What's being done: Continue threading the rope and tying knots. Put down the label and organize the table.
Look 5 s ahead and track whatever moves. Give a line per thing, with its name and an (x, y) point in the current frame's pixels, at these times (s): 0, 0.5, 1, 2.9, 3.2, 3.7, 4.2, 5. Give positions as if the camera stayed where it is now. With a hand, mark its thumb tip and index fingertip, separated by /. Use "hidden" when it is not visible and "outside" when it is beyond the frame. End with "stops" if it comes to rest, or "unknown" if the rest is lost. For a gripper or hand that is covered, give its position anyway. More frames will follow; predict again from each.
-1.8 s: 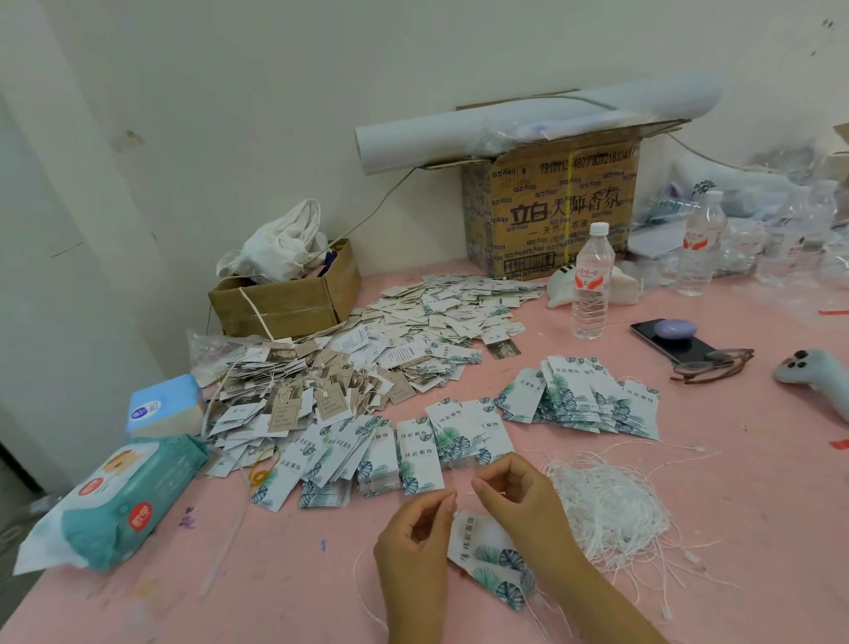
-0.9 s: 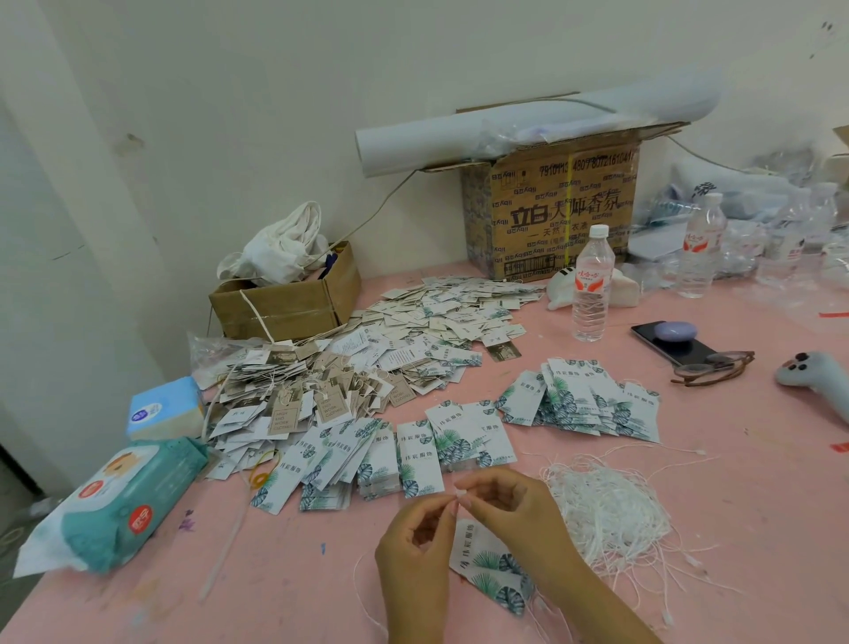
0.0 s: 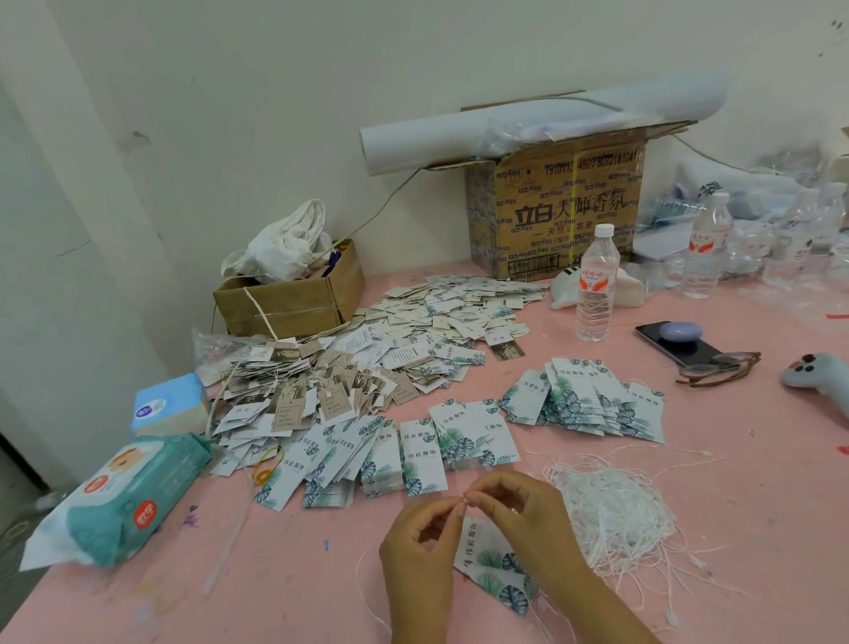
white leaf-print tags with string: (492, 564) (490, 567) (494, 577) (477, 480) (509, 443) (579, 380) stops
left hand: (464, 509)/(471, 500) (470, 511)/(465, 503) (472, 520)/(462, 508) (367, 505)/(378, 497) (418, 497)/(417, 482) (429, 504)/(441, 494) (421, 503)/(437, 496) (424, 507)/(442, 501)
right hand: (465, 497)/(466, 498) (463, 501)/(461, 499) (460, 504)/(460, 504) (487, 479)/(488, 483) (521, 449)/(522, 455) (566, 377)/(594, 386) (471, 469)/(465, 425) (496, 507)/(467, 459)

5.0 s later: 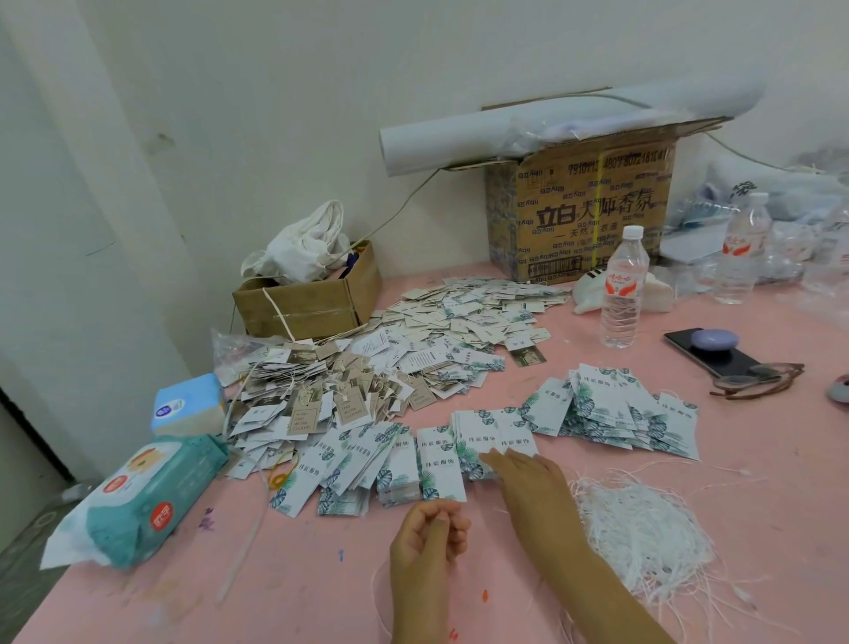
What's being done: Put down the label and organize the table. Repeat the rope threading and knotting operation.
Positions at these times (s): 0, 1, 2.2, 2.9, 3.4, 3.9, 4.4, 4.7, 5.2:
white leaf-print tags: (512, 438) (417, 496) (429, 508) (440, 510) (448, 511) (448, 513) stops
thin white tag string: hidden hidden hidden hidden (547, 509) (539, 520) (492, 521) stops
left hand: (442, 519)/(461, 514) (424, 499)/(439, 480) unknown
right hand: (517, 522)/(487, 470) (441, 501)/(440, 444) (434, 527)/(431, 509) (516, 511)/(524, 504) (508, 515)/(521, 519) (533, 484)/(534, 488) (489, 516)/(493, 525) (486, 511)/(492, 524) (493, 500)/(480, 517)

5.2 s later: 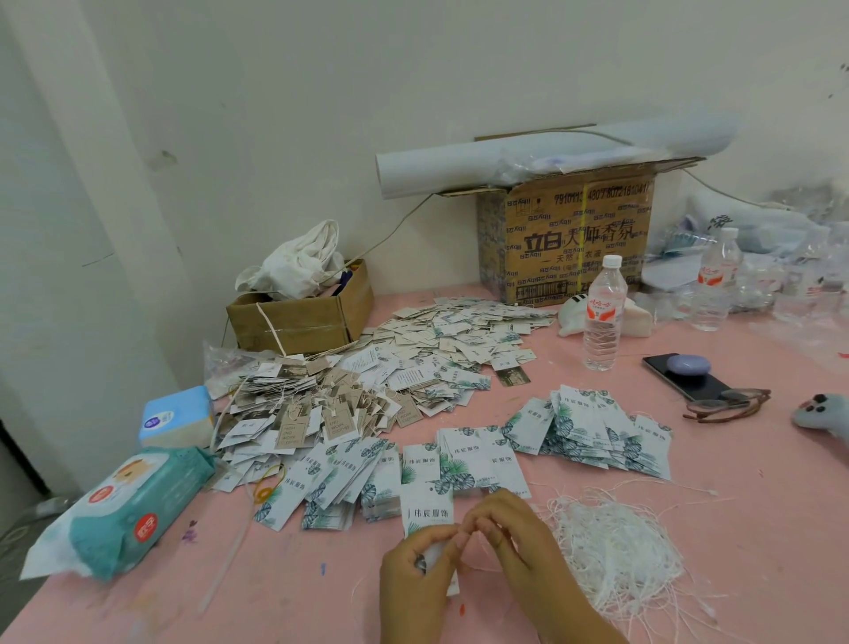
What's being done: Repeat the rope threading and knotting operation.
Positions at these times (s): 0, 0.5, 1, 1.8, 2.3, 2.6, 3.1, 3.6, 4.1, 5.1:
white leaf-print tags: (430, 532) (395, 528) (400, 526) (439, 539) (461, 551) (451, 547) (451, 544) (426, 532) (433, 548) (461, 548)
thin white tag string: (468, 531) (445, 520) (470, 509) (464, 504) (486, 506) (491, 499) (478, 502) (467, 526) (464, 529) (480, 512)
left hand: (469, 541)/(469, 533) (415, 517)/(421, 511) (426, 523)/(433, 516) (458, 529)/(464, 508) (462, 543)/(465, 505) (448, 536)/(450, 493) (462, 528)/(430, 466) (470, 539)/(471, 534) (460, 534)/(468, 533) (470, 538)/(465, 485)
right hand: (471, 514)/(459, 531) (476, 521)/(467, 534) (496, 504)/(497, 504) (474, 518)/(456, 489) (486, 507)/(458, 495) (497, 507)/(489, 521) (482, 511)/(470, 526) (463, 526)/(461, 547) (463, 524)/(464, 537) (478, 515)/(479, 512)

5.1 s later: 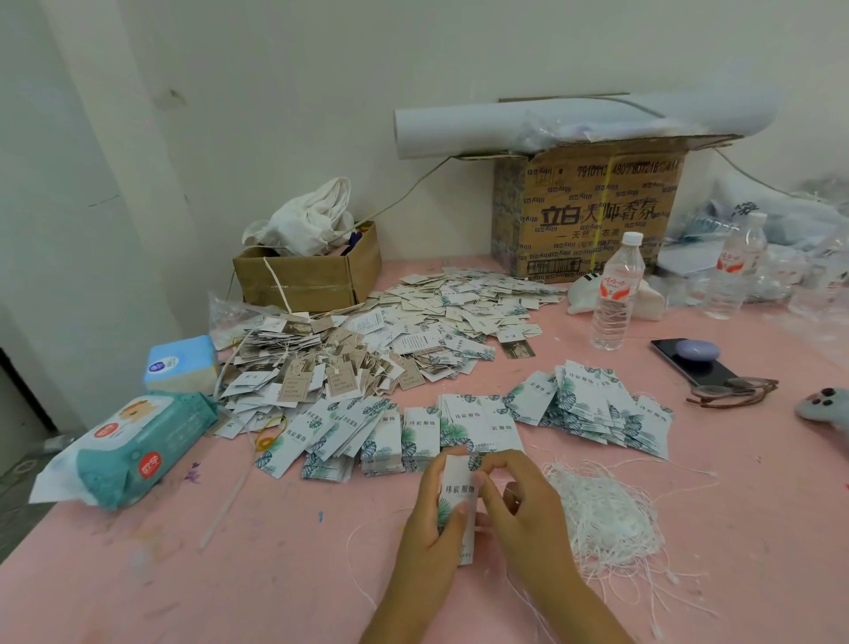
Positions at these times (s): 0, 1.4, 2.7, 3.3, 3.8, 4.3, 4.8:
white leaf-print tags: (458, 506) (458, 501) (465, 500) (464, 517) (465, 515) (463, 539) (458, 533)
thin white tag string: (479, 474) (477, 474) (488, 471) (491, 475) (497, 471) (486, 483) (475, 479)
left hand: (467, 498)/(467, 447) (470, 496)/(480, 456) (480, 499)/(488, 457) (458, 493)/(473, 477) (452, 484)/(479, 471) (469, 500)/(477, 486) (417, 476)/(428, 478)
right hand: (477, 477)/(478, 474) (474, 476)/(482, 483) (478, 476)/(472, 473) (473, 480)/(478, 475) (480, 475)/(472, 472) (467, 491)/(474, 489) (484, 472)/(487, 470)

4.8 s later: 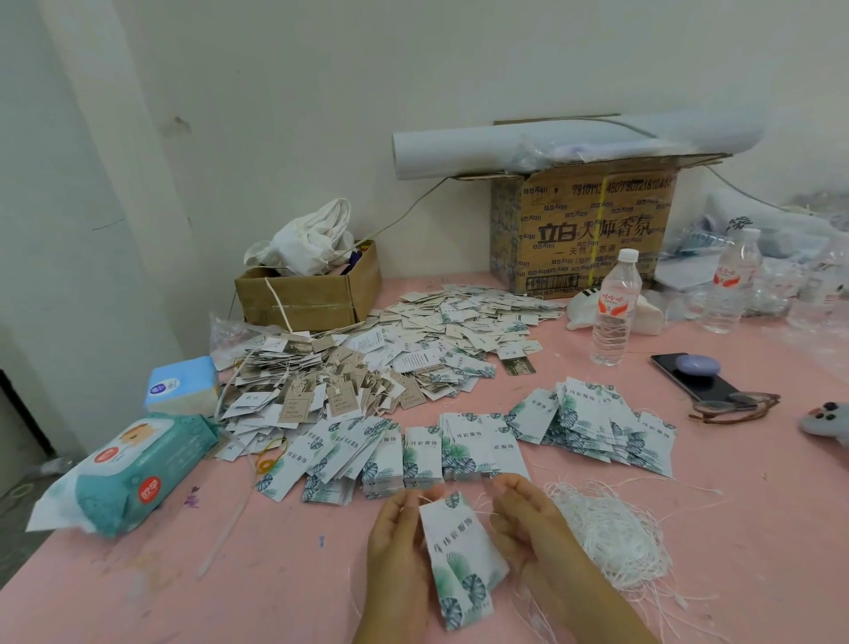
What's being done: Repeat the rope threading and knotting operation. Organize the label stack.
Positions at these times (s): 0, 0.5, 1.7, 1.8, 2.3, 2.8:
white leaf-print tags: (462, 558) (435, 561) (472, 591) stops
thin white tag string: (478, 501) (459, 491) (463, 508) stops
left hand: (419, 498)/(430, 500) (374, 501)/(386, 503) (466, 518)/(467, 522) (465, 518)/(466, 521) (459, 512)/(464, 515) (463, 517)/(460, 515)
right hand: (486, 493)/(490, 492) (508, 485)/(501, 463) (462, 511)/(464, 508) (462, 512)/(464, 506) (460, 512)/(468, 511) (460, 514)/(461, 516)

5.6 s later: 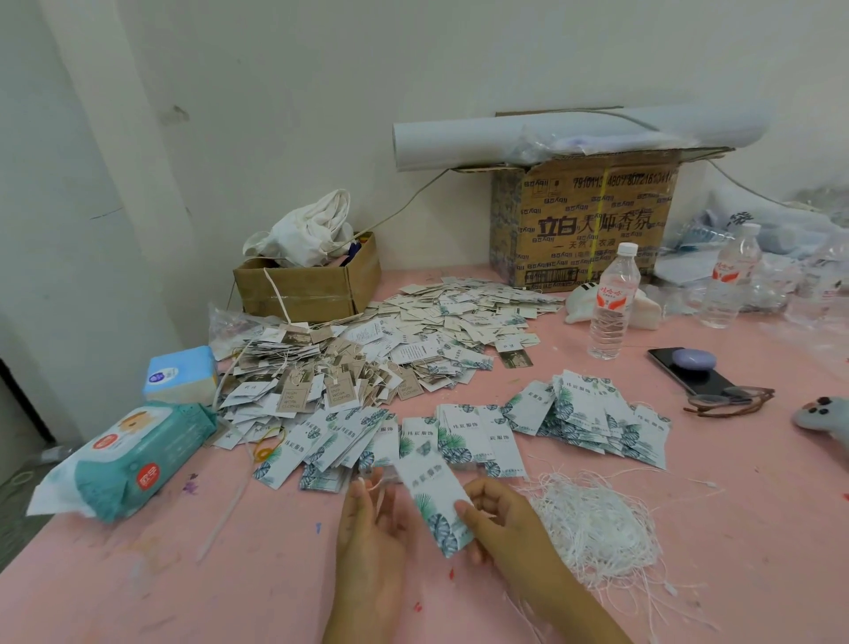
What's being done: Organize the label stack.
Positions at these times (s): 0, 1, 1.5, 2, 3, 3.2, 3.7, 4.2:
white leaf-print tags: (436, 499) (578, 397) (586, 403) (580, 407) stops
white leaf-print tag: hidden hidden (487, 443) (482, 438) (400, 477) (383, 481) (385, 491) (398, 492)
left hand: (360, 466)/(384, 459) (412, 507)/(414, 491) (416, 507)/(419, 490) (416, 508)/(420, 491) (393, 481)/(414, 479) (380, 484)/(388, 471) (394, 499)/(377, 481) (403, 514)/(388, 467)
right hand: (452, 506)/(454, 511) (581, 379)/(605, 390) (576, 435)/(567, 414) (476, 469)/(465, 431) (418, 513)/(419, 499) (441, 498)/(427, 461) (433, 495)/(425, 467) (457, 456)/(455, 436)

